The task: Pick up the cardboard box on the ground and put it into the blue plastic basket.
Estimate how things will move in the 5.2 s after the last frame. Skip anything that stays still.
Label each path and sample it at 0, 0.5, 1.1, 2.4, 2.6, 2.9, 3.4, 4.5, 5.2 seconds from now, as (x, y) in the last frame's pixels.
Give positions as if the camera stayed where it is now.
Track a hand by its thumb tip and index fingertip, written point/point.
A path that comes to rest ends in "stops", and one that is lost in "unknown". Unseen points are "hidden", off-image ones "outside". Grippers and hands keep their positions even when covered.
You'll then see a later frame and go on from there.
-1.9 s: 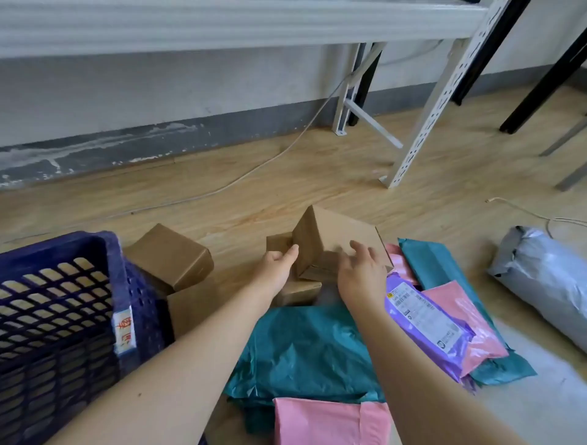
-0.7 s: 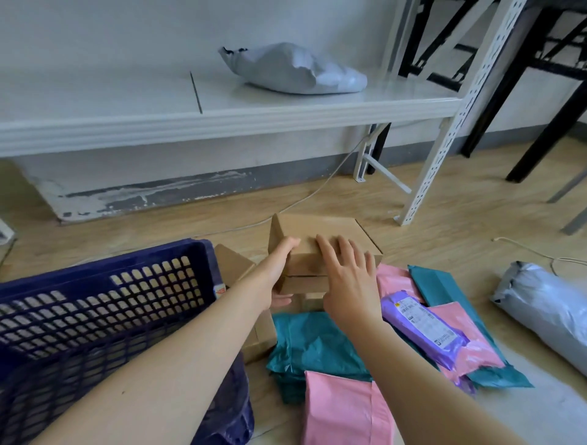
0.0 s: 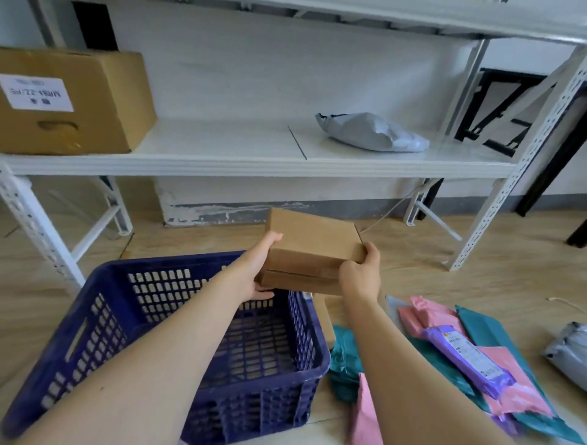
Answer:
cardboard box with yellow-marked label: (312, 250) (245, 264) (250, 274) (195, 306) (178, 316) (163, 334) (149, 345) (147, 341) (143, 336)
left hand: (283, 235)/(281, 257) (201, 245)/(213, 271) (207, 279)/(243, 230) (178, 297)/(186, 294) (162, 307)/(169, 300) (146, 319)/(150, 319) (127, 341)/(120, 326) (133, 346)/(145, 325) (239, 282)/(247, 270)
right hand: (351, 268)/(367, 240) (280, 247)/(283, 260) (272, 249)/(268, 271) (194, 292)/(214, 297) (183, 303)/(197, 308) (171, 319)/(180, 324) (154, 338)/(156, 332) (179, 329)/(177, 334) (259, 281)/(252, 280)

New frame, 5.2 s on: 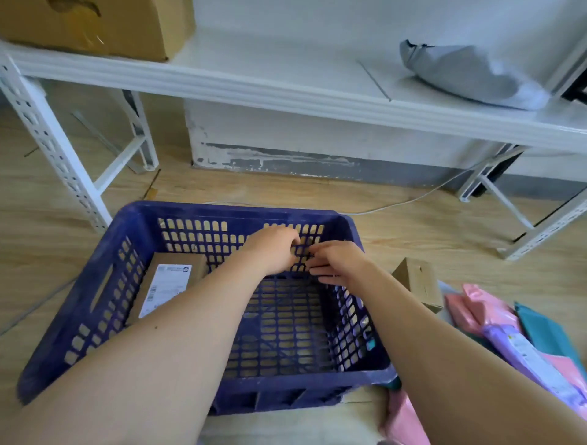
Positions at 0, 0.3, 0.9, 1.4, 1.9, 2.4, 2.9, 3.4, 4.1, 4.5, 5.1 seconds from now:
cardboard box with red-marked label: hidden (380, 296) (380, 296) (371, 296) (376, 288) (421, 282) (443, 254) (334, 251) (276, 228) (305, 235) (272, 284)
left hand: (291, 250)/(299, 236) (361, 247)/(367, 235) (394, 263)/(395, 256) (392, 263)/(396, 257) (390, 259)/(395, 256) (397, 253)/(400, 233) (378, 240)/(344, 219) (289, 181)/(273, 211) (240, 194)/(236, 217) (274, 210)/(272, 208) (258, 262)/(270, 219)
right hand: (316, 253)/(305, 249) (401, 254)/(391, 247) (379, 298)/(382, 283) (366, 311)/(373, 295) (359, 301)/(380, 291) (424, 264)/(433, 266) (444, 240)/(457, 219) (344, 269)/(351, 211) (287, 257)/(313, 180) (347, 207)/(362, 201) (296, 272)/(313, 210)

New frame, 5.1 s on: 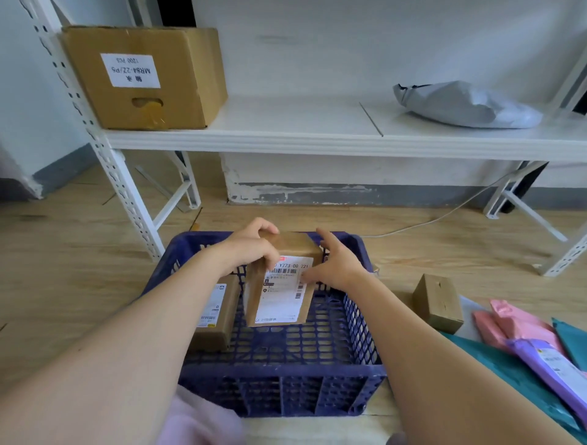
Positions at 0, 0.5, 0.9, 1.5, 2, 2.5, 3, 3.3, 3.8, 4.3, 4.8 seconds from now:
cardboard box with red-marked label: (282, 282) (251, 306) (244, 325) (239, 344) (240, 352) (239, 356) (218, 360) (201, 363) (203, 362) (208, 359) (208, 359)
left hand: (272, 267)/(281, 235) (245, 289)/(264, 248) (210, 317)/(210, 309) (196, 327)/(194, 327) (201, 336)/(209, 335) (199, 349)/(203, 349) (190, 340)/(195, 336) (187, 329)/(188, 327) (192, 326)/(204, 312) (193, 328)/(201, 310) (190, 333)/(205, 311)
right hand: (303, 276)/(317, 228) (254, 298)/(270, 253) (247, 302)/(266, 305) (250, 320)/(254, 330) (250, 343)/(258, 344) (257, 348)/(257, 346) (245, 359)/(239, 359) (224, 359)/(214, 354) (236, 361)/(218, 355) (223, 357)/(217, 323) (214, 326)/(223, 309)

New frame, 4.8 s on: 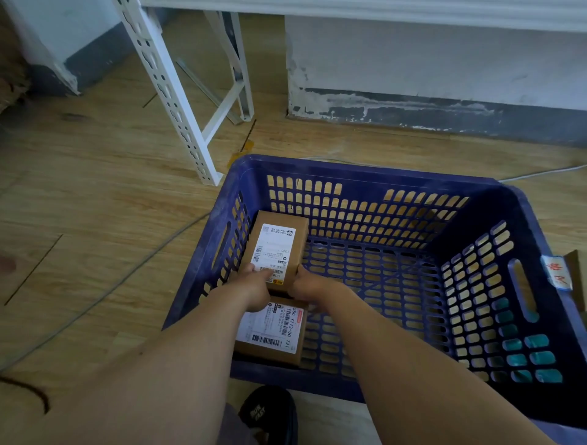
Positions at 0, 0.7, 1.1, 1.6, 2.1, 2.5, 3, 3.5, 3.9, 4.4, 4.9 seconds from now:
cardboard box with blue-marked label: (577, 280) (577, 280) (577, 280) (577, 280) (577, 280) (577, 280) outside outside outside outside outside
left hand: (256, 292)/(272, 263) (306, 242)/(316, 226) (467, 218)/(481, 197) outside outside outside (585, 292)/outside outside outside outside outside/(504, 192)
right hand: (286, 288)/(293, 262) (344, 247)/(331, 236) (556, 243)/(520, 225) outside outside outside (586, 300)/outside outside outside outside outside

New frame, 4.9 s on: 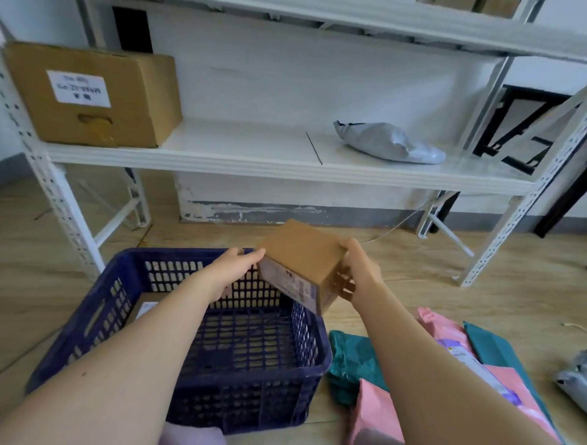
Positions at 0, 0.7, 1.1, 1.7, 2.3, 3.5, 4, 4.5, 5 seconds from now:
cardboard box with blue-marked label: (303, 264) (225, 266) (184, 270) (177, 297) (154, 300) (147, 298) (170, 304) (162, 296) (164, 294)
left hand: (267, 245)/(245, 248) (191, 245)/(190, 253) (157, 260)/(152, 258) (168, 289)/(145, 274) (165, 297)/(121, 286) (157, 298)/(147, 279) (159, 309)/(145, 268) (125, 301)/(135, 279) (128, 302)/(129, 282)
right hand: (336, 243)/(337, 259) (258, 243)/(257, 258) (204, 247)/(208, 265) (193, 268)/(192, 283) (169, 282)/(163, 289) (171, 290)/(168, 294) (192, 271)/(189, 294) (168, 284)/(177, 292) (164, 287)/(182, 286)

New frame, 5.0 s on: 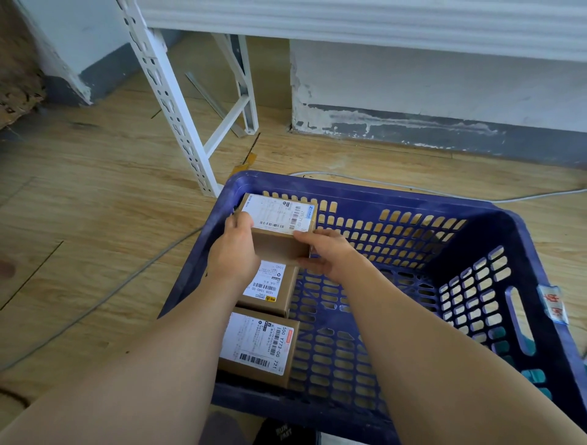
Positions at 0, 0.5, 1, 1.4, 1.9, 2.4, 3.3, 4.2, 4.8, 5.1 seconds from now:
cardboard box with blue-marked label: (276, 226) (271, 224) (256, 216) stops
plain brown cardboard box: hidden hidden hidden (519, 257) (519, 257) (488, 242) outside outside (470, 252) (405, 250)
left hand: (246, 248)/(246, 221) (300, 233)/(306, 211) (510, 241)/(519, 232) (563, 248)/(566, 231) (572, 220)/(569, 205) (533, 211)/(533, 202) outside (575, 191)/(463, 216) (456, 183)/(381, 218) (340, 128)/(343, 221)
right hand: (290, 236)/(307, 234) (368, 223)/(378, 229) outside outside (544, 279)/(542, 259) (472, 265)/(483, 233) (586, 285)/outside outside (520, 349)/(541, 204) (475, 327)/(455, 228)

